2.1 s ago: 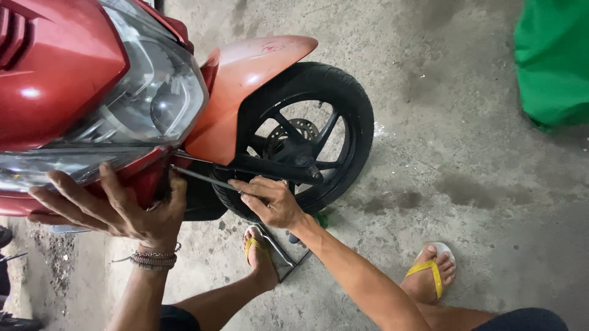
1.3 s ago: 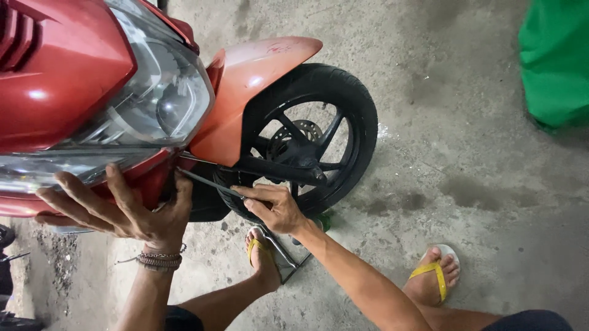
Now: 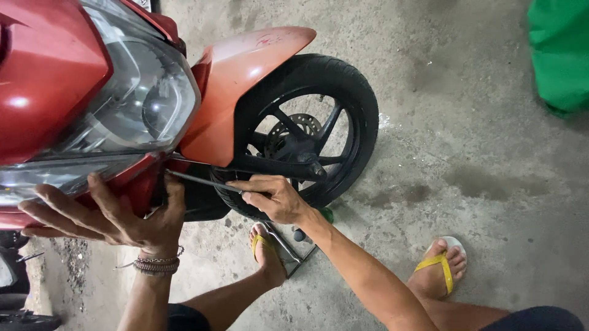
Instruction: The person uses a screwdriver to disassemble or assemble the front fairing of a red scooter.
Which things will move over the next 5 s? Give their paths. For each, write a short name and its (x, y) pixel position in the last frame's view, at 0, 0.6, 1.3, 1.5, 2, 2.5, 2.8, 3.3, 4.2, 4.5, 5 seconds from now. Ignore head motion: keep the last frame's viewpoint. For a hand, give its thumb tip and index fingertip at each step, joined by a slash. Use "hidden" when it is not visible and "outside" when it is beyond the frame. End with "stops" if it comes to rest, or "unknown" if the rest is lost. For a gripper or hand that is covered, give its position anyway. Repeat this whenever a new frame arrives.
long screwdriver with dark handle: (235, 189) (236, 190) (235, 183) (235, 180) (241, 174) (234, 190) stops
left hand: (161, 173)/(95, 177) (161, 172)/(94, 177) (161, 174)/(93, 180) (167, 170)/(98, 177) (180, 173)/(117, 176) (176, 174)/(110, 176) (182, 172)/(112, 176) stops
right hand: (247, 196)/(231, 185) (248, 197)/(232, 186) (252, 186)/(231, 181) (245, 183)/(226, 176) (206, 177)/(191, 170) (194, 181)/(181, 171) (196, 179)/(186, 170) (197, 185)/(187, 172) stops

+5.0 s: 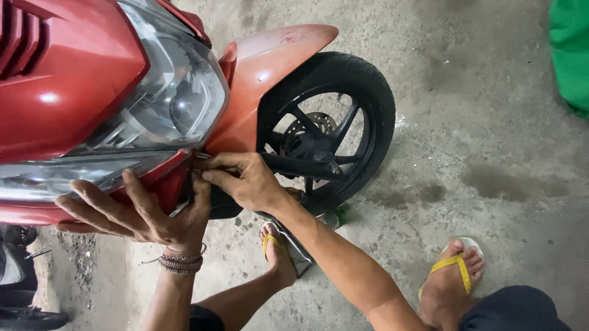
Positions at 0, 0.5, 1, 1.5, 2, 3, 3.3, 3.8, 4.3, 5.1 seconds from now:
long screwdriver with dark handle: (248, 184) (248, 187) (249, 187) (253, 189) (252, 186) (259, 179) (255, 178) (273, 186) (282, 195) (282, 199)
left hand: (197, 165)/(129, 170) (194, 168)/(129, 166) (199, 166)/(121, 170) (202, 161)/(130, 169) (190, 165)/(131, 166) (294, 219)/(280, 196) (291, 195)/(282, 182) (282, 199)/(280, 182) (152, 216)/(177, 171) (168, 208)/(177, 183)
right hand: (208, 179)/(200, 171) (204, 172)/(196, 170) (205, 172)/(199, 171) (210, 176)/(200, 167) (209, 174)/(200, 167) (205, 171)/(209, 162) (220, 175)/(221, 148) (315, 192)/(298, 181) (316, 207)/(299, 191) (314, 208)/(301, 196)

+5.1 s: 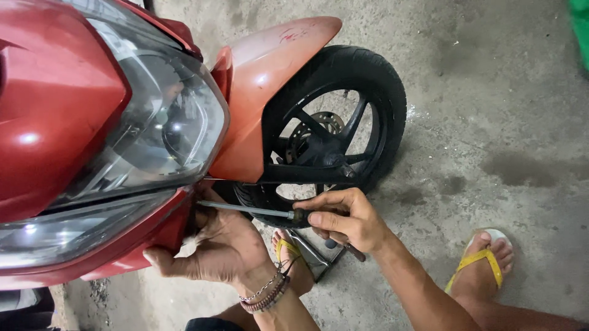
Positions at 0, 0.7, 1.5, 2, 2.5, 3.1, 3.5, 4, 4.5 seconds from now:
long screwdriver with dark handle: (278, 213) (275, 211) (270, 209) (271, 203) (271, 203) (271, 198) (268, 199) (268, 195) (260, 199)
left hand: (151, 251)/(158, 217) (150, 254)/(154, 206) (149, 249)/(156, 202) (145, 245)/(152, 203) (145, 251)/(151, 199) (149, 246)/(162, 205) (230, 219)/(226, 206) (232, 190)/(234, 184) (216, 197)/(222, 186)
right hand: (314, 219)/(298, 207) (311, 224)/(300, 205) (297, 227)/(289, 203) (317, 200)/(299, 200) (302, 220)/(295, 197) (304, 213)/(294, 196) (298, 216)/(293, 194) (309, 188)/(311, 209) (305, 206)/(291, 194)

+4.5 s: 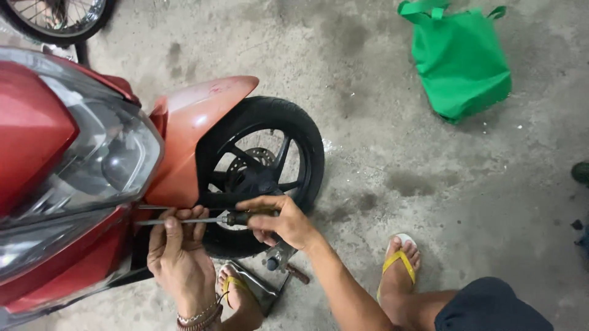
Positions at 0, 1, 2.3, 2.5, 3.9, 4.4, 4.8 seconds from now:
long screwdriver with dark handle: (210, 220) (228, 212) (234, 208) stops
left hand: (167, 221)/(173, 211) (158, 221)/(154, 215) (166, 219)/(165, 212) (164, 220)/(163, 213) (165, 219)/(163, 212) (163, 220)/(164, 213) (178, 214)/(176, 209)
right hand: (252, 221)/(239, 213) (262, 222)/(257, 204) (271, 192)/(261, 198) (263, 210)/(264, 182) (269, 201)/(264, 187) (267, 202)/(267, 183) (265, 218)/(256, 189)

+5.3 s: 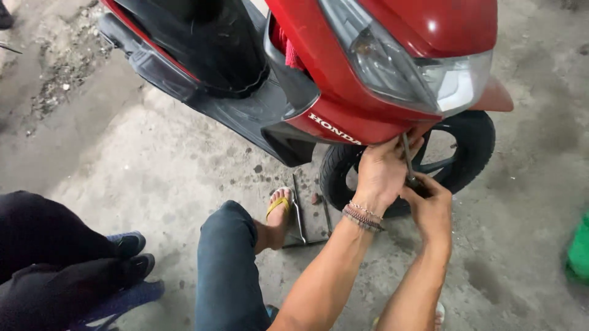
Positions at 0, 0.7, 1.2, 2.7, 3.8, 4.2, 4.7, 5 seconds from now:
long screwdriver with dark handle: (410, 171) (432, 164) (451, 169) (578, 299) (525, 283) (566, 322) (551, 314) (551, 293)
left hand: (399, 134)/(393, 130) (401, 133)/(418, 125) (416, 125)/(423, 115) (419, 122)/(424, 119) (400, 121)/(405, 120) (400, 122)/(405, 118) (394, 123)/(407, 122) (396, 124)/(409, 122)
right hand: (397, 192)/(406, 177) (425, 174)/(425, 160) (433, 168)/(429, 161) (585, 283)/(579, 281) (588, 284)/(565, 288) outside/(576, 316) (580, 322)/(559, 294) (572, 292)/(557, 281)

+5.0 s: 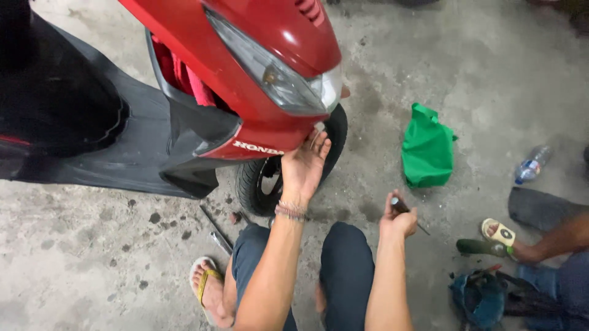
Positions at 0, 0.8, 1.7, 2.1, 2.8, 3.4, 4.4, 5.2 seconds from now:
long screwdriver with dark handle: (407, 213) (218, 257) (339, 140) (328, 129) (331, 126) (325, 132) (324, 129) (343, 131)
left hand: (298, 136)/(306, 132) (302, 140)/(313, 131) (299, 169)/(294, 175) (258, 138)/(275, 143) (239, 136)/(271, 149) (242, 137)/(251, 156) (292, 159)/(275, 159) (290, 154)/(276, 140)
right hand: (415, 207)/(406, 205) (244, 294)/(211, 232) (319, 137)/(314, 144) (304, 123)/(310, 135) (306, 127)/(316, 136) (300, 128)/(306, 139) (297, 132)/(309, 135) (311, 133)/(315, 131)

